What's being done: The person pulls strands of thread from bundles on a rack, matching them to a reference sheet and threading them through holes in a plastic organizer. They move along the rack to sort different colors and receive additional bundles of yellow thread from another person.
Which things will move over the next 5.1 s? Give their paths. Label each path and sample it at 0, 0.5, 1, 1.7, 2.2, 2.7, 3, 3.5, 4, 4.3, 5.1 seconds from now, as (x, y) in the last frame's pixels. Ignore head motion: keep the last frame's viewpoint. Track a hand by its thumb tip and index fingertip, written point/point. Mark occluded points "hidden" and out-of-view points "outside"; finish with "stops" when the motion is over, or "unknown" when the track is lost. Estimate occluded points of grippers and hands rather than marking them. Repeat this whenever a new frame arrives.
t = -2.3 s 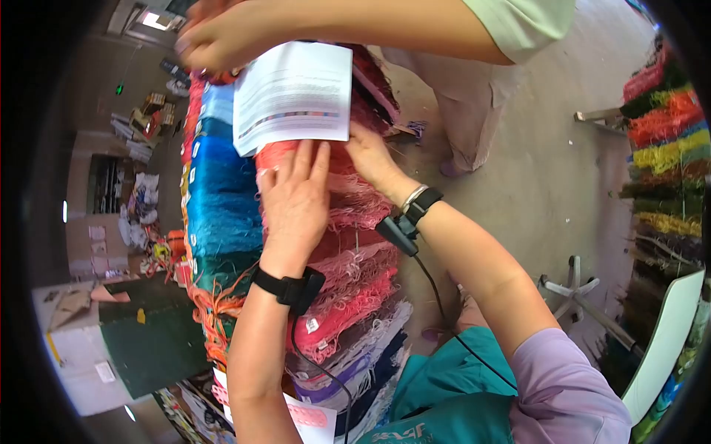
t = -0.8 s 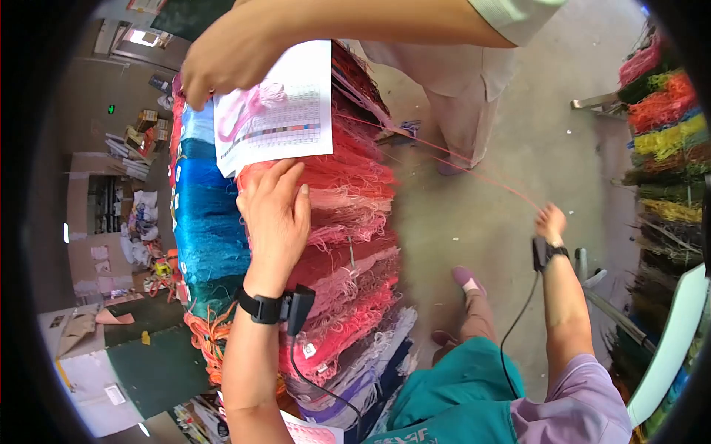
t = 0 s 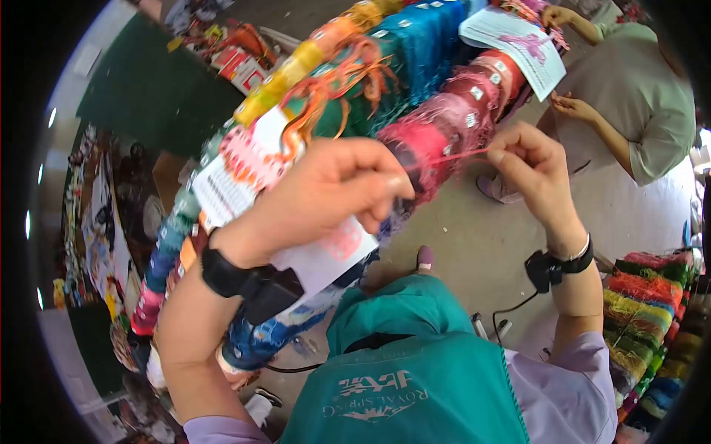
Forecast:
white printed reference sheet: (291, 216) (291, 216) (291, 216) (291, 216) (291, 216) (291, 216) (291, 216) (291, 216) (291, 216) (291, 216) (276, 222)
pink plastic thread organizer: (272, 178) (272, 178) (272, 178) (272, 178) (272, 178) (225, 216) (224, 218) (219, 228) (224, 230) (221, 232) (226, 223)
coral pink thread strand: (450, 158) (273, 226) (282, 210) (239, 234) (269, 197) (268, 192) (267, 197) (259, 203) (252, 206) (194, 274) (258, 228)
left hand: (402, 181)/(408, 196) (162, 283)/(210, 284) (205, 270)/(208, 251) (225, 226)/(227, 205) (261, 218)/(273, 210) (268, 201)/(276, 194) (267, 204)/(274, 205) (257, 213)/(271, 214) (232, 214)/(235, 226) (158, 313)/(164, 327) (240, 238)/(252, 230)
right hand: (494, 157)/(492, 157) (357, 229)/(361, 226) (357, 218)/(346, 207) (244, 251)/(227, 209) (277, 184)/(280, 186) (278, 190)/(276, 189) (276, 198)/(276, 193) (261, 203)/(273, 192) (262, 194)/(267, 180) (271, 211)/(263, 185) (293, 228)/(286, 179)

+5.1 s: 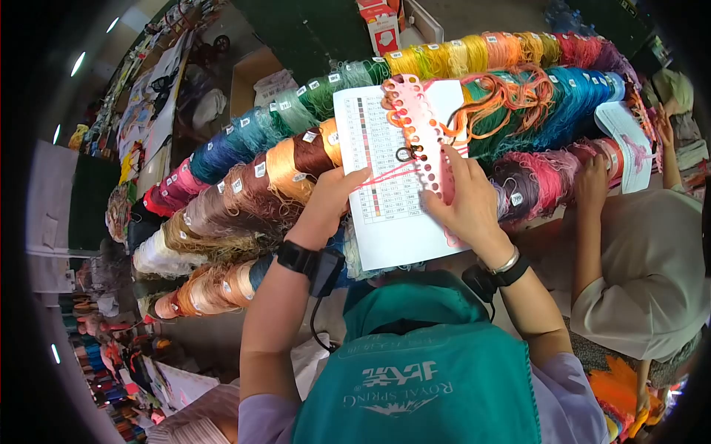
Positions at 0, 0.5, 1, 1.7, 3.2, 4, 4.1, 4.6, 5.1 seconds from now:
white printed reference sheet: (400, 178) (340, 168) (248, 195) (226, 201) (221, 203) (230, 193) (243, 198) (241, 205) (228, 153)
pink plastic thread organizer: (429, 158) (568, 128) (621, 99) (259, 109) (283, 214) (290, 184) (288, 198) (275, 213) (271, 215)
coral pink thread strand: (389, 174) (387, 191) (299, 213) hidden hidden hidden hidden hidden hidden
left hand: (368, 174)/(376, 172) (296, 190)/(306, 176) (223, 231)/(226, 207) (204, 238)/(206, 216) (208, 243)/(210, 220) (210, 238)/(213, 214) (221, 238)/(225, 217) (220, 243)/(227, 222) (202, 256)/(209, 242)
right hand: (432, 195)/(450, 149) (583, 144)/(562, 122) (637, 125)/(608, 78) (303, 188)/(353, 96) (288, 251)/(288, 212) (288, 229)/(295, 183) (287, 236)/(293, 195) (279, 239)/(278, 206) (282, 231)/(275, 208)

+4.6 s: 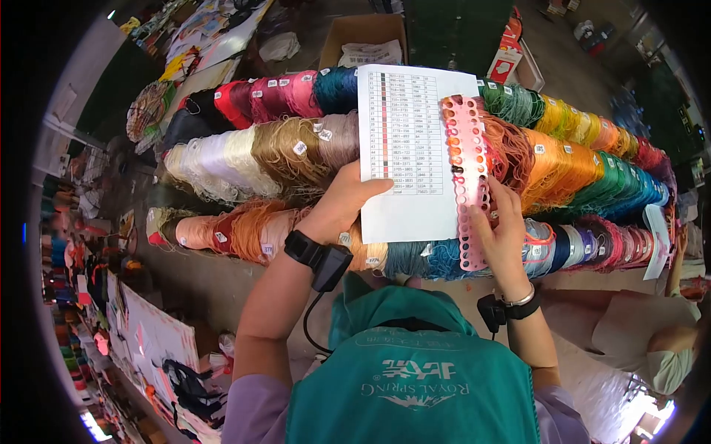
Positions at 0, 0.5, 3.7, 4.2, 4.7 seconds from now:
white printed reference sheet: (417, 153) (447, 98) stops
pink plastic thread organizer: (470, 182) (471, 182) (458, 138) stops
left hand: (391, 182)/(399, 163) (354, 187)/(358, 173) unknown
right hand: (474, 210)/(492, 179) (495, 205)/(502, 181) unknown

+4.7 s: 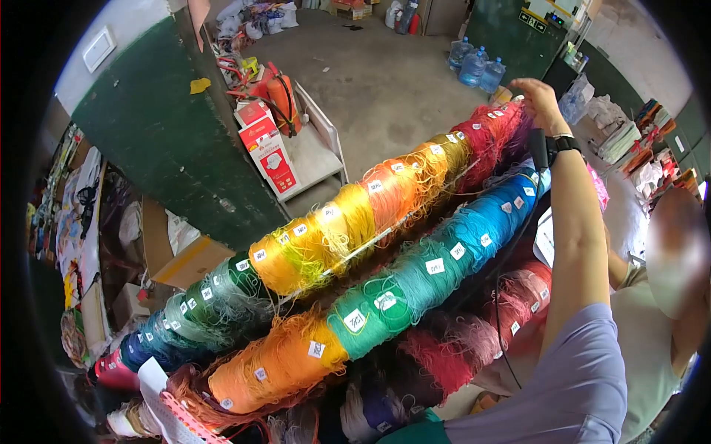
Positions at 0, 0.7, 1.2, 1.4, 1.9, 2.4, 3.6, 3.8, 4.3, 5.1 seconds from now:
white printed reference sheet: (161, 402) (161, 402) (161, 402) (197, 435) (192, 423) (196, 428) (173, 433) stops
pink plastic thread organizer: (191, 422) (191, 422) (191, 422) outside (218, 440) (218, 439) hidden hidden hidden hidden
red thread strand bunch: (520, 102) (407, 353) outside outside outside outside hidden hidden hidden outside
left hand: outside/(183, 443) outside outside/(167, 433) outside/(166, 438) (173, 438)/(178, 430) (175, 436)/(181, 428) unknown

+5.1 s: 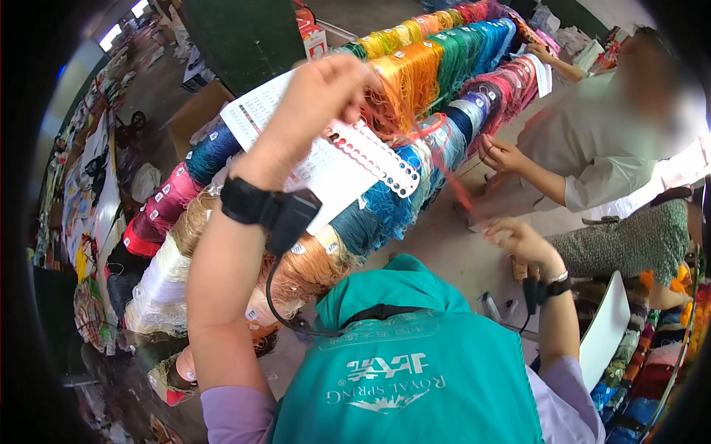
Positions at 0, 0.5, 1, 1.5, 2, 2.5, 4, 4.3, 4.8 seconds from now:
white printed reference sheet: (322, 169) (322, 169) (322, 169) (322, 169) (322, 169) (322, 169) (287, 152) (274, 141) (202, 196)
pink plastic thread organizer: (364, 150) (364, 150) (346, 117) (345, 119) (341, 123) (343, 126) (326, 127) (331, 100) (232, 162)
red thread strand bunch: (439, 164) (383, 171) (350, 148) (345, 147) (342, 155) (348, 150) (317, 180) (318, 177) (223, 226)
left hand: (369, 69)/(378, 87) (382, 176)/(379, 174) (339, 154)/(342, 156) (347, 148)/(350, 150) (333, 154)/(339, 155) (353, 151)/(357, 155) (295, 176)/(302, 167) (277, 176)/(282, 163) (196, 222)/(204, 204)
right hand: (495, 242)/(493, 238) (385, 203)/(370, 152) (362, 140)/(363, 141) (357, 144)/(355, 143) (347, 150)/(354, 142) (345, 141)/(348, 137) (358, 165)/(361, 132) (367, 150)/(369, 110) (246, 204)/(237, 149)

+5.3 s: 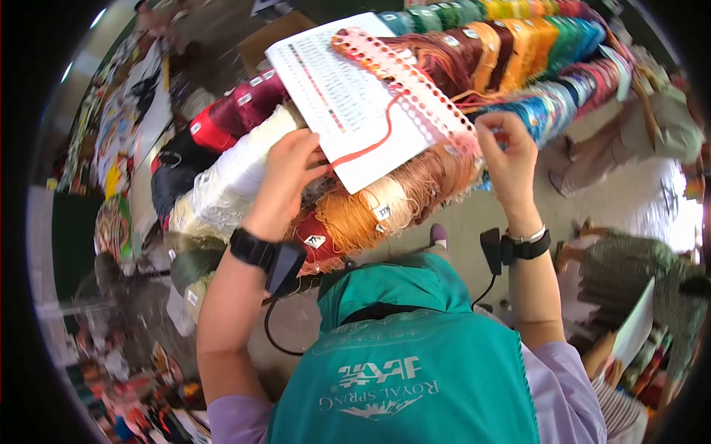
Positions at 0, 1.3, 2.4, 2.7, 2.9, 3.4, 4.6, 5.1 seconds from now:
peach-brown thread strand: hidden (444, 184) (440, 186) (444, 185) (446, 185) (442, 188) hidden (528, 219)
left hand: (321, 136)/(325, 132) (418, 202)/(429, 185) (414, 204)/(428, 185) (413, 204)/(428, 184) (413, 204)/(428, 184) (417, 203)/(440, 171) (426, 211)/(439, 162) (458, 160)/(469, 139)
right hand: (477, 127)/(479, 119) (456, 192)/(455, 191) (454, 192)/(450, 192) (460, 190)/(457, 192) (461, 190)/(457, 191) (452, 193)/(447, 197) unknown

